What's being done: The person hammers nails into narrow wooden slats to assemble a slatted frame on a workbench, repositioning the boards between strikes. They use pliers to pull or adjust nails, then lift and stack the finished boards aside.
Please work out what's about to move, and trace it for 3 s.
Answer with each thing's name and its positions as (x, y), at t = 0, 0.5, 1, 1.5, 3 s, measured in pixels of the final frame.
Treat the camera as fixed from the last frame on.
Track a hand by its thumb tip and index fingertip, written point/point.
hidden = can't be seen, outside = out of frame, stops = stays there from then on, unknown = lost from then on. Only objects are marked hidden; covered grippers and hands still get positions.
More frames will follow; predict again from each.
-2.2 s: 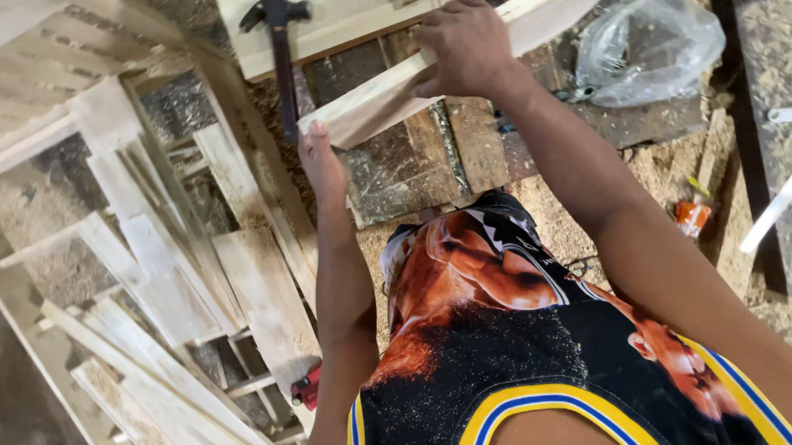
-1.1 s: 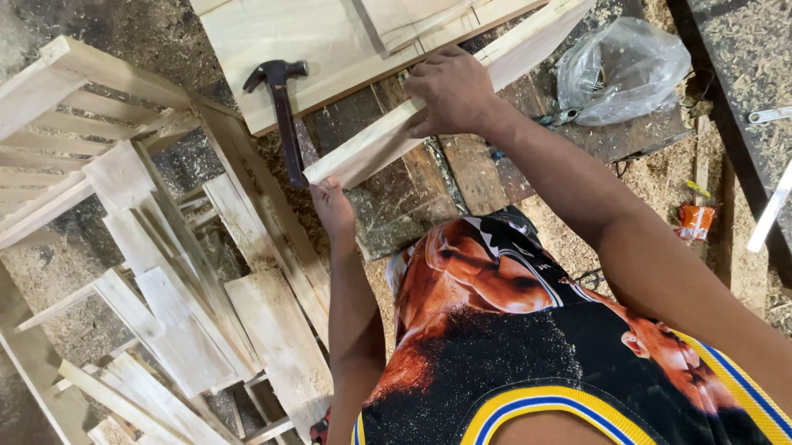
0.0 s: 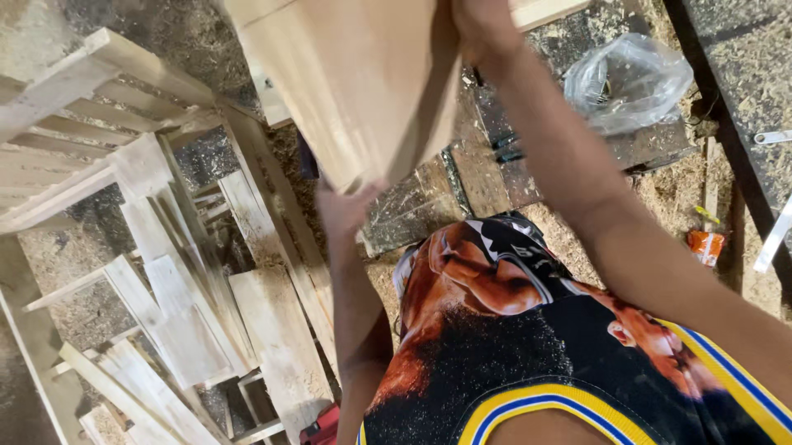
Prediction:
wide pale wooden board: (359, 68) (441, 88) (449, 85) (443, 87) (363, 135)
claw hammer: (307, 155) (307, 155) (307, 155) (307, 155) (327, 300)
left hand: (370, 176)/(339, 160) (375, 160)/(345, 152) (388, 137)/(357, 107) (370, 141)/(343, 115) (343, 280)/(341, 288)
right hand: outside (503, 59)/(459, 80) (441, 154)/(446, 153) (434, 153)/(449, 153) (503, 179)/(506, 177)

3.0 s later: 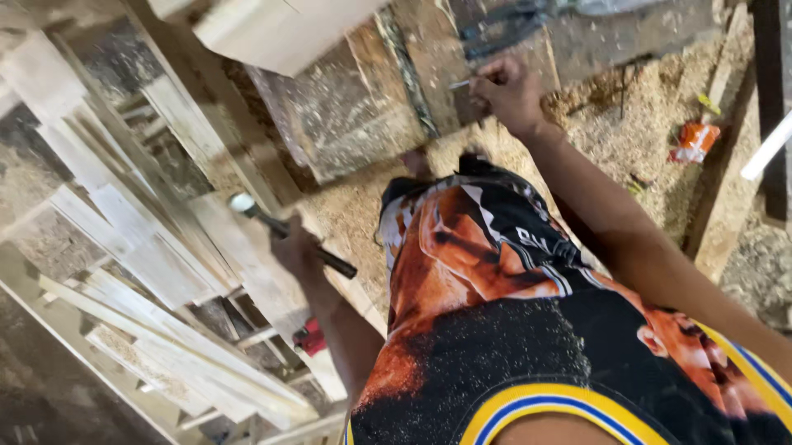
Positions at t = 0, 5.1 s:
claw hammer: (285, 231) (228, 53)
left hand: (296, 211)/(295, 220) (246, 51)/(197, 40)

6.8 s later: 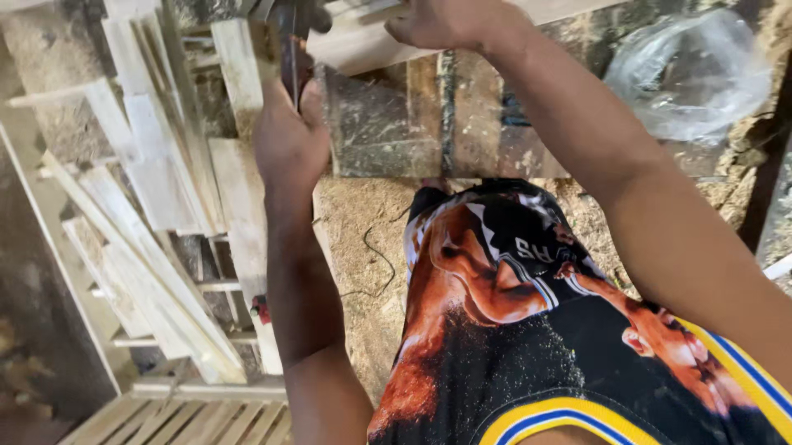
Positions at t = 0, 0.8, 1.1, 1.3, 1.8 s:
claw hammer: (293, 52) (285, 74) (291, 78) (291, 75) (286, 72)
left hand: (313, 93)/(283, 85) (310, 95)/(285, 90) (314, 93)/(291, 102) stops

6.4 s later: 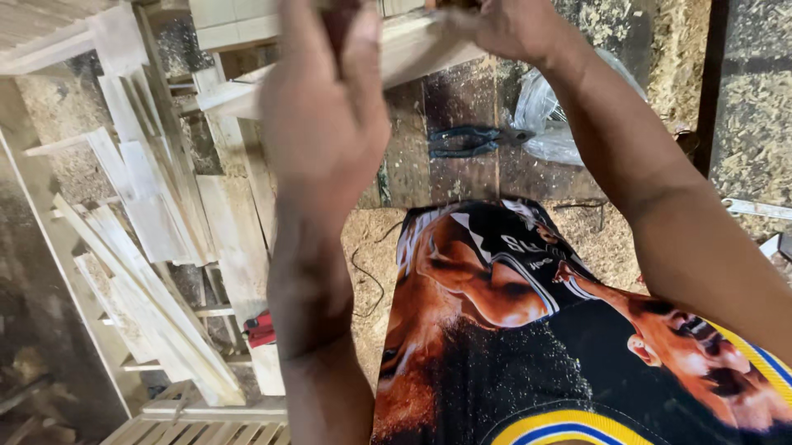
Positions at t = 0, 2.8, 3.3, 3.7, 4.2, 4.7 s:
wide pale wooden board: (408, 52) hidden (360, 59) (355, 78) (350, 98) (371, 133)
claw hammer: (343, 22) (528, 175) (494, 168) stops
left hand: (354, 54)/(336, 22) (532, 179)/(532, 153) (378, 177)/(372, 171) (308, 187)/(304, 181) (248, 150)/(261, 156) (246, 108)/(229, 102)

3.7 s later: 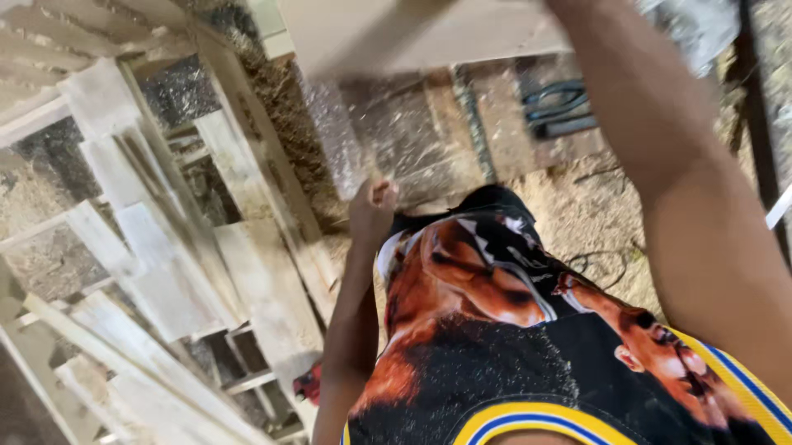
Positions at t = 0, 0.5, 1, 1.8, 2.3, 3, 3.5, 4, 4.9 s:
wide pale wooden board: (417, 72) (397, 101) (409, 140) (414, 140) (370, 139) stops
blue-handled pliers: (557, 98) (557, 98) (557, 98) (557, 98) (577, 87) (422, 185) (345, 252) (358, 235) (364, 255)
left hand: (394, 187)/(384, 184) (331, 157)/(333, 167) (314, 117)/(282, 121) (388, 112)/(374, 90) (556, 103)/(562, 85) (415, 232)/(412, 226) (323, 278)/(328, 278) (329, 261)/(335, 261) (339, 291)/(341, 246)

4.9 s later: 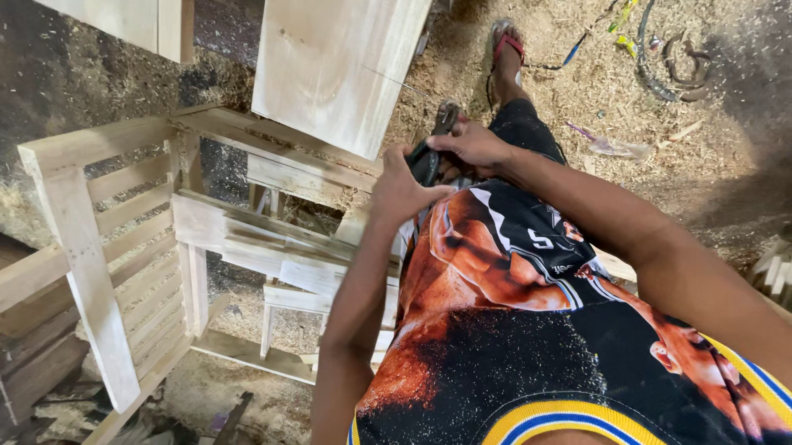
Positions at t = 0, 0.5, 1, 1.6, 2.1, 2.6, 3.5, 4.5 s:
blue-handled pliers: (433, 136) (412, 132) (413, 116) (414, 118) (417, 120) (415, 120) (474, 25) outside
left hand: (443, 187)/(406, 151) (413, 175)/(415, 170) (407, 162)/(411, 158) (412, 157)/(407, 145) (409, 164)/(400, 159) (405, 165)/(401, 162) (455, 81)/(452, 76) (462, 4)/(463, 10)
right hand: (430, 142)/(435, 148) (420, 138)/(422, 137) (421, 128)/(417, 127) (415, 123)/(420, 125) (419, 123)/(426, 122) (386, 144)/(390, 157) (458, 42)/(457, 54) outside

